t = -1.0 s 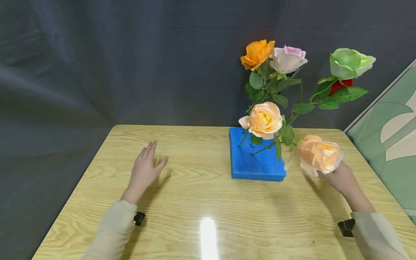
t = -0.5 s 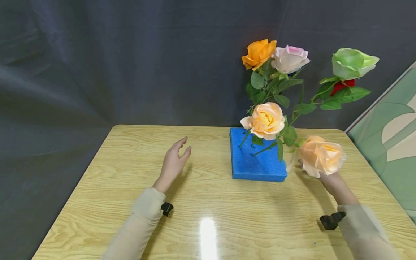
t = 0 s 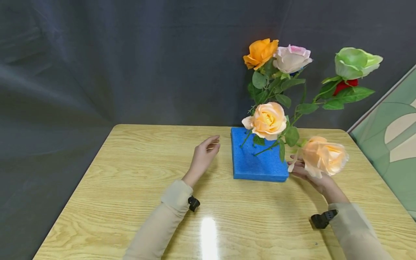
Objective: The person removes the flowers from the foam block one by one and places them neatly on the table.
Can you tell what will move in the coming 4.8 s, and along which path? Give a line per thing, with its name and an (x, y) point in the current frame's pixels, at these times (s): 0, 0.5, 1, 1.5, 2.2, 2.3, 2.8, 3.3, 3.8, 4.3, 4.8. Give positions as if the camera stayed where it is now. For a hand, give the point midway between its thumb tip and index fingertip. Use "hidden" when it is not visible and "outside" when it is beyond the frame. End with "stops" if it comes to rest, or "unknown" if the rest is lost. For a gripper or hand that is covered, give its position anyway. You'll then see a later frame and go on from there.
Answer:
small peach rose: (267, 124) (267, 124) (267, 124) (269, 126) (249, 122) (249, 122) (244, 120) (236, 115) (227, 111) (212, 90) (200, 109)
left hand: (224, 140) (242, 140) (249, 137) (254, 138) (249, 137) (249, 137) (248, 136) (245, 134) (242, 132) (235, 122) (215, 131)
right hand: (296, 162) (289, 163) (289, 162) (289, 162) (286, 160) (287, 162) (275, 168) stops

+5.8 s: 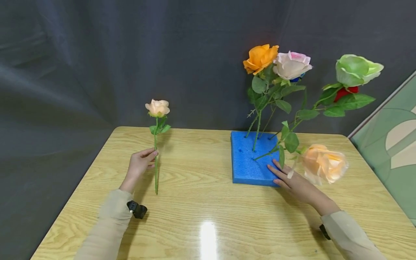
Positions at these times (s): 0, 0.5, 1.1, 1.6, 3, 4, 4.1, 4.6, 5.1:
small peach rose: (157, 129) (141, 134) (129, 142) (127, 145) stops
left hand: (160, 150) (140, 155) (125, 160) (122, 163) (186, 141) (251, 152) (254, 153) (264, 155) (270, 155)

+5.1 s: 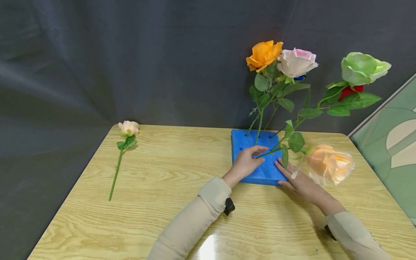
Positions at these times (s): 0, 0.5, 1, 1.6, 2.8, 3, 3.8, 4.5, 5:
large peach rose: (325, 162) (317, 152) (255, 126) (231, 111) (203, 97) (199, 98) (177, 110) (165, 117) (159, 123)
left hand: (272, 154) (272, 152) (263, 146) (260, 143) (232, 133) (224, 135) (189, 143) (168, 149) (159, 155)

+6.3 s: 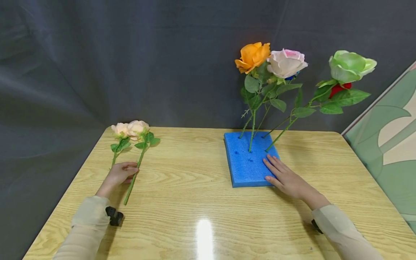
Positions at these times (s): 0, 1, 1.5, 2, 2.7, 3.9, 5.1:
orange rose: (253, 81) (253, 81) (253, 81) (253, 81) (253, 81) (247, 89) (210, 80)
left hand: (142, 167) (154, 150) (195, 137) (233, 138) (253, 139) (257, 138) (243, 133)

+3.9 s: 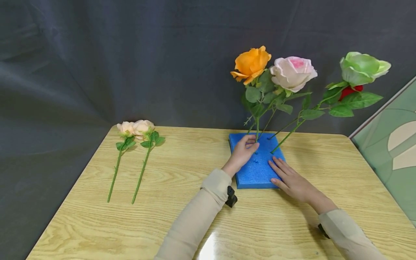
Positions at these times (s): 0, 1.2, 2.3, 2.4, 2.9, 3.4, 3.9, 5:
orange rose: (254, 90) (217, 80) (195, 102) (190, 107) (174, 121) (171, 128) (168, 135) (163, 144)
left hand: (263, 140) (249, 134) (204, 154) (198, 157) (179, 165) (173, 170) (167, 174) (161, 179)

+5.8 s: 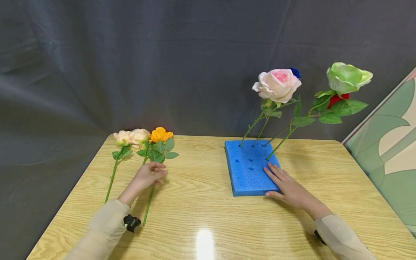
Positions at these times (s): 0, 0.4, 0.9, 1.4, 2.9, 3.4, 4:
pale pink rose: (276, 89) (276, 89) (276, 89) (276, 89) (281, 97) (271, 105) (259, 101)
left hand: (171, 170) (200, 156) (228, 145) (241, 141) (249, 141) stops

